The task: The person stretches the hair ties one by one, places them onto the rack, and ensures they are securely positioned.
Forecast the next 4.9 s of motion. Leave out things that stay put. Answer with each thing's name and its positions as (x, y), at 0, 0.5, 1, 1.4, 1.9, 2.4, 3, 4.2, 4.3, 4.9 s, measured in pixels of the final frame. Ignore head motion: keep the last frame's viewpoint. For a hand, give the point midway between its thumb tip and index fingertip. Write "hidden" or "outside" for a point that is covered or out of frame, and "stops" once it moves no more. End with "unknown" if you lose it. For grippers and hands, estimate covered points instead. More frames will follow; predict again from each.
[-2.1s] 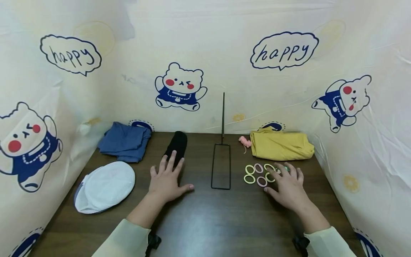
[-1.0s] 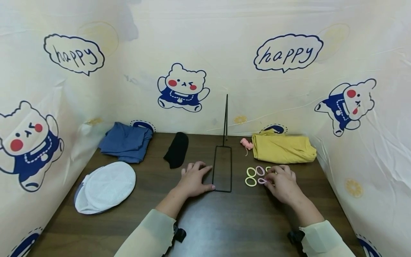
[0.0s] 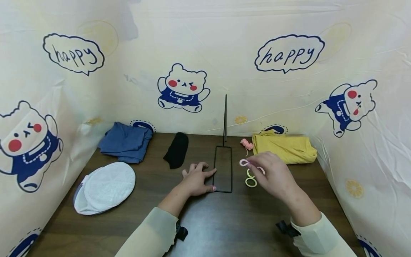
pink hair tie: (245, 163) (235, 150) (229, 142) (229, 135) (229, 126) (229, 111) (229, 102) stops
right hand: (240, 165) (232, 151) (226, 143) (227, 139) (224, 128) (223, 114) (222, 103) (241, 133) (243, 137) (256, 160)

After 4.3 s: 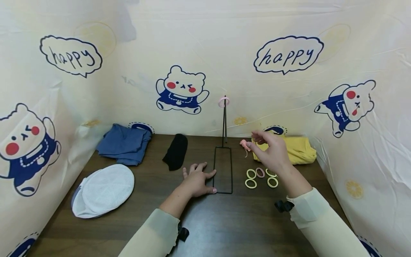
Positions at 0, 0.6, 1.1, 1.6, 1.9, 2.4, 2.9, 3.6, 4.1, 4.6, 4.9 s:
pale yellow hair tie: (272, 182) (272, 182) (272, 182) (272, 182) (272, 182) (272, 183) (270, 178) (262, 170) (253, 163) (245, 158) (239, 155)
right hand: (243, 139) (256, 162) (261, 174) (266, 181) (267, 184) (267, 183) (265, 178) (258, 171) (250, 164) (241, 159) (236, 157)

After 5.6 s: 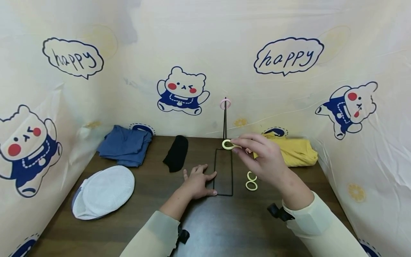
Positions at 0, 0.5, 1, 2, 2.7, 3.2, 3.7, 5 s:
pale yellow hair tie: (228, 144) (229, 137) (229, 126) (226, 107) stops
right hand: (226, 148) (226, 140) (224, 129) (222, 110) (230, 122) (238, 139) (248, 152) (265, 171)

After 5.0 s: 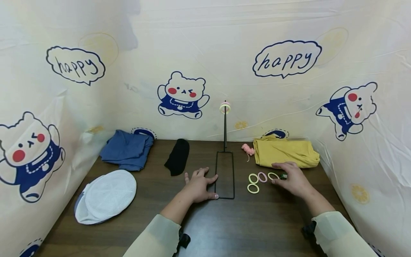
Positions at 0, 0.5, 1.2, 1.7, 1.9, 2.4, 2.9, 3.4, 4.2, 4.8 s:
pale yellow hair tie: (274, 176) (274, 176) (272, 175) (268, 172) (265, 170) (258, 167) (250, 165) (239, 155) (227, 155) (227, 143)
right hand: (266, 173) (267, 175) (267, 175) (264, 172) (261, 170) (254, 168) (248, 166) (237, 160) (226, 157) (225, 147)

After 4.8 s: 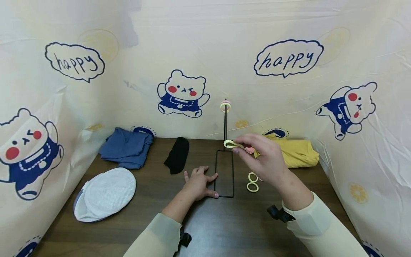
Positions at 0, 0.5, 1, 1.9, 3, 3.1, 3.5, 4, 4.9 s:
pale yellow hair tie: (230, 144) (230, 137) (230, 128) (228, 111) stops
right hand: (227, 147) (227, 141) (224, 131) (222, 113) (238, 139) (241, 141) (247, 151) (253, 161) (256, 175)

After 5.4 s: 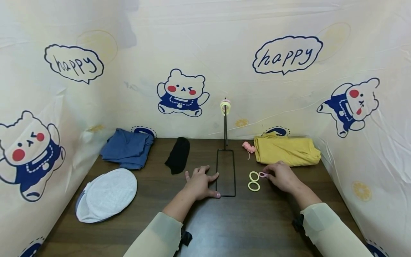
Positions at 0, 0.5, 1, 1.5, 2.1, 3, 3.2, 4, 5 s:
pink hair tie: (263, 175) (265, 170) (258, 167) (249, 160) (239, 155) (230, 141) (230, 137) (228, 120) (224, 111)
right hand: (259, 175) (259, 173) (255, 169) (247, 162) (239, 159) (229, 145) (229, 141) (222, 123) (225, 115)

